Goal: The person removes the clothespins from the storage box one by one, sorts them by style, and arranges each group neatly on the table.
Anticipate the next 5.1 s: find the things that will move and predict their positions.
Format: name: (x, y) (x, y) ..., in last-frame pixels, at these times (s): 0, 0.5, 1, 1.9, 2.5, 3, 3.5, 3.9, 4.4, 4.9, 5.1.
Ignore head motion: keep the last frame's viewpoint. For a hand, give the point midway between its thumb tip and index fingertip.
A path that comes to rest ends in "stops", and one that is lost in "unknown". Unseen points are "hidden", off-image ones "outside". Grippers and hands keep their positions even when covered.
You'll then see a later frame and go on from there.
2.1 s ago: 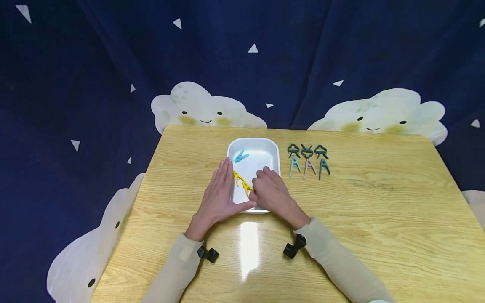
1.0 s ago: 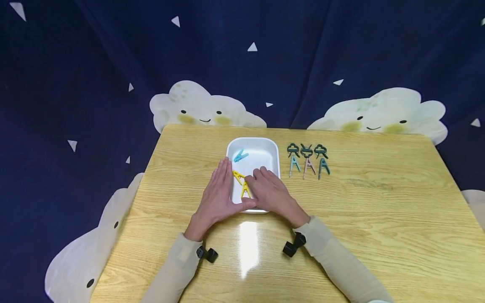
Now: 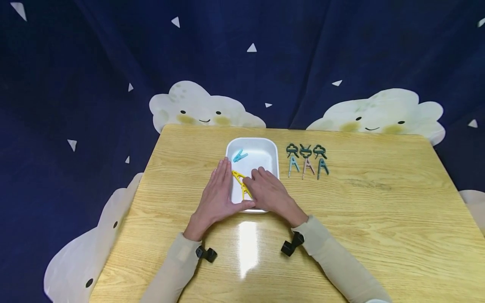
yellow clothespin: (246, 191) (246, 190) (250, 188) (285, 177) (300, 177) (297, 182) stops
right hand: (248, 193) (248, 193) (251, 189) (284, 178) (299, 179) (297, 182) (294, 182) (295, 179) (275, 182) (251, 184) (246, 183)

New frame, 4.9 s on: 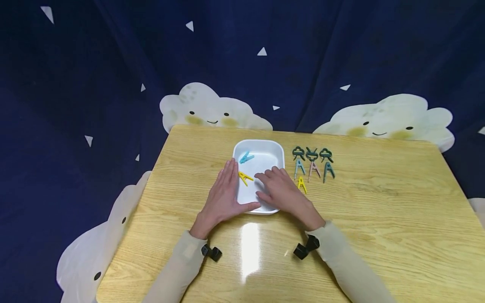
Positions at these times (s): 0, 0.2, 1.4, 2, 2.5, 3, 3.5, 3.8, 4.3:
yellow clothespin: (245, 177) (245, 177) (251, 182) (249, 182) (249, 182) (250, 182) (251, 184) (251, 184) (255, 182)

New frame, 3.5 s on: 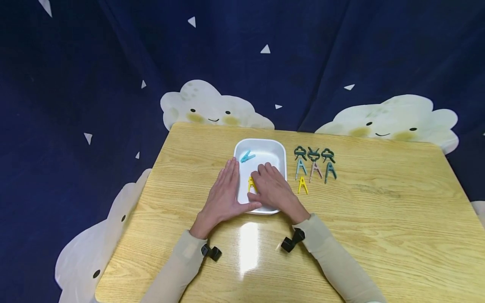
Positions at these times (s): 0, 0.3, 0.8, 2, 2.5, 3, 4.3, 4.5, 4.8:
yellow clothespin: (252, 183) (252, 184) (256, 182) (287, 172) (303, 173) (314, 177) (317, 185) stops
right hand: (256, 188) (255, 188) (257, 183) (287, 173) (303, 173) (314, 178) (318, 184) (312, 181) (297, 180)

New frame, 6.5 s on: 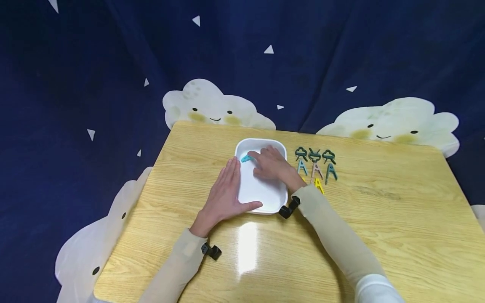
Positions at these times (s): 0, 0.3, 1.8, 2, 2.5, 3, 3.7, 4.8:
light blue clothespin: (247, 158) (250, 162) (252, 174) (254, 176) (255, 176) (264, 177) (301, 180) (334, 188)
right hand: (254, 161) (256, 165) (251, 178) (253, 178) (255, 179) (263, 179) (301, 181) (334, 188)

